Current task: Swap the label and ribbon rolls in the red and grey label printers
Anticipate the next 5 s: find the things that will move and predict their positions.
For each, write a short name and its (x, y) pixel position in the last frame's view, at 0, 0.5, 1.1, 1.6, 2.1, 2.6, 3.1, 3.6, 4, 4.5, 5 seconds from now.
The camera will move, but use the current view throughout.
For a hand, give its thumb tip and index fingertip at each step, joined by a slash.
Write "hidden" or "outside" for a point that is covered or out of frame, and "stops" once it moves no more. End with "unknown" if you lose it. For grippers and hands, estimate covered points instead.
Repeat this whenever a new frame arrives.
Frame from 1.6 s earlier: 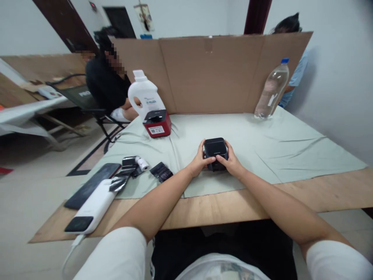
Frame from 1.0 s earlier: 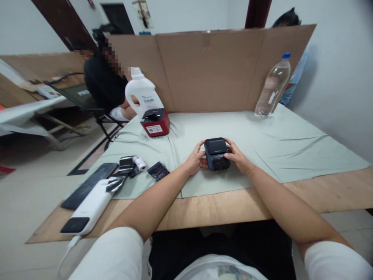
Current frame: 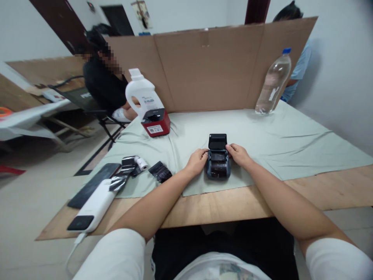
black ribbon roll: (218, 158) (220, 158) (220, 155) (208, 150) (147, 162) (149, 158) stops
black ribbon roll: (159, 170) (159, 170) (159, 170) (159, 170) (159, 170) (183, 166) (218, 156) (219, 158) (219, 158) hidden hidden
left hand: (207, 154)/(211, 152) (217, 156)/(221, 155) (218, 159)/(221, 154) (204, 149)/(207, 142) (149, 163)/(157, 155) (183, 172)/(189, 164) (221, 157)/(221, 151) (220, 158)/(221, 152) (211, 150)/(212, 148) (210, 153)/(210, 152) (217, 160)/(213, 148)
right hand: (225, 145)/(228, 153) (226, 144)/(229, 153) (226, 144)/(228, 152) (226, 144)/(229, 153) (226, 146)/(228, 153) (225, 146)/(226, 152) (225, 145)/(225, 152) (225, 145)/(225, 152) (228, 140)/(224, 149) (220, 151)/(222, 151) (218, 158)/(218, 150)

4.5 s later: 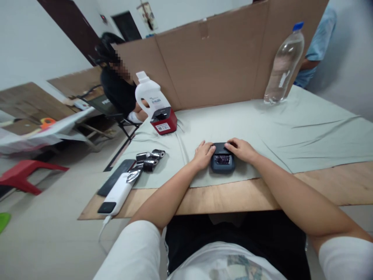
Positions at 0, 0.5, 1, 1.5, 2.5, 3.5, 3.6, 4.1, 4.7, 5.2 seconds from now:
grey label printer: (222, 158) (222, 159) (219, 152) (215, 147) (284, 113) stops
red label printer: (164, 121) (164, 121) (164, 121) (164, 121) (164, 121) (165, 120) (167, 120) (202, 133) (203, 142) (213, 142)
left hand: (214, 147)/(215, 146) (220, 153)/(217, 142) (216, 145)/(210, 136) (206, 139)/(204, 143) (210, 149)/(210, 150) (174, 115)/(159, 113) (175, 116)/(159, 113) (212, 126)/(195, 120) (187, 127)/(191, 134) (198, 136)/(203, 128)
right hand: (224, 144)/(226, 144) (222, 151)/(222, 143) (221, 146)/(226, 132) (215, 157)/(223, 135) (235, 137)/(241, 126) (233, 140)/(238, 133) (233, 140)/(237, 133) (236, 144)/(238, 135) (222, 154)/(221, 136) (215, 160)/(228, 130)

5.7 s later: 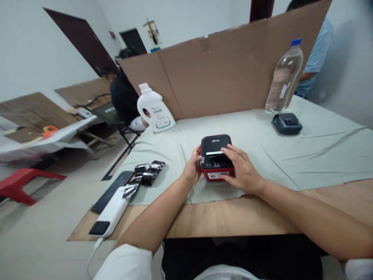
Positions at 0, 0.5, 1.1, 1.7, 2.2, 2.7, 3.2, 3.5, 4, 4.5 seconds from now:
black ribbon roll: (158, 165) (158, 165) (158, 165) (158, 165) (158, 165) (158, 165) (160, 161) (164, 167) (188, 149) (216, 155)
black ribbon roll: hidden hidden (217, 155) (220, 150) (162, 150) (142, 157) hidden hidden hidden (146, 159)
left hand: (202, 157)/(204, 145) (205, 160)/(199, 144) (202, 148)/(202, 142) (217, 155)/(220, 152) (161, 150)/(169, 145) (145, 158)/(149, 154) (152, 160)/(161, 153) (155, 168)/(165, 161) (190, 148)/(190, 141) (210, 153)/(218, 149)
right hand: (221, 174)/(222, 150) (223, 173)/(215, 167) (229, 168)/(224, 156) (239, 155)/(233, 147) (236, 155)/(231, 149) stops

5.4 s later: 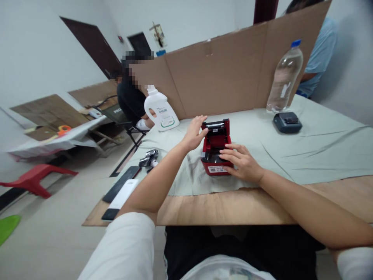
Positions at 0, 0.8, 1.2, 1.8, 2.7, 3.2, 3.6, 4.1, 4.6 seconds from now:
grey label printer: (287, 123) (287, 123) (287, 123) (287, 123) (287, 123) (287, 123) (287, 123) (282, 121) (215, 144)
red label printer: (217, 157) (217, 154) (218, 153) (213, 149) (180, 136) (166, 131) stops
left hand: (206, 129)/(208, 119) (208, 151)/(213, 148) (206, 152)/(208, 145) (198, 144)/(206, 142) unknown
right hand: (224, 166)/(220, 158) (221, 168)/(218, 152) (223, 172)/(227, 139) unknown

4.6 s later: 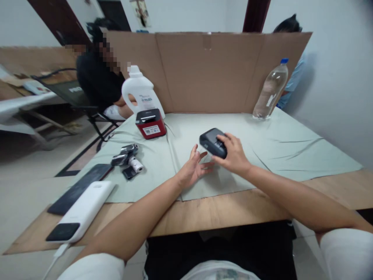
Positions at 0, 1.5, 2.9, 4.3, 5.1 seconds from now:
grey label printer: (213, 144) (212, 164) (216, 174) stops
black ribbon roll: hidden hidden (216, 168) (169, 158) (158, 166)
black ribbon roll with loose tail: (120, 159) (120, 159) (120, 159) (120, 159) (106, 157)
left hand: (200, 151)/(200, 145) (204, 162)/(201, 147) (202, 168)/(205, 160) (162, 160)/(170, 153) (126, 165)/(132, 156)
right hand: (213, 158)/(217, 138) (217, 168)/(213, 150) (222, 171)/(216, 163) (226, 160)/(218, 161) (221, 163)/(216, 164)

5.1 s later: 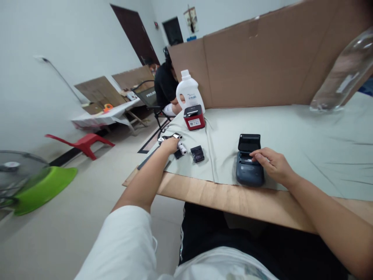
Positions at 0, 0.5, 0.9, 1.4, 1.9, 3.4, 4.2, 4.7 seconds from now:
white label roll: (182, 149) (182, 149) (186, 151) (223, 155) (252, 157) hidden hidden hidden
black ribbon roll with loose tail: (165, 140) (170, 142) (175, 144) (183, 147) stops
left hand: (176, 147)/(180, 141) (179, 147)/(184, 141) (184, 153)/(189, 151) (221, 161)/(223, 155) (252, 160)/(250, 155) (245, 156)/(247, 150) (246, 166)/(252, 150) (245, 159)/(251, 149)
right hand: (255, 154)/(250, 156) (258, 152)/(252, 154) (260, 150)/(254, 153) (253, 157)/(252, 153) (250, 164)/(252, 158) (255, 151)/(257, 153) (257, 163)/(256, 166) (260, 159)/(260, 163)

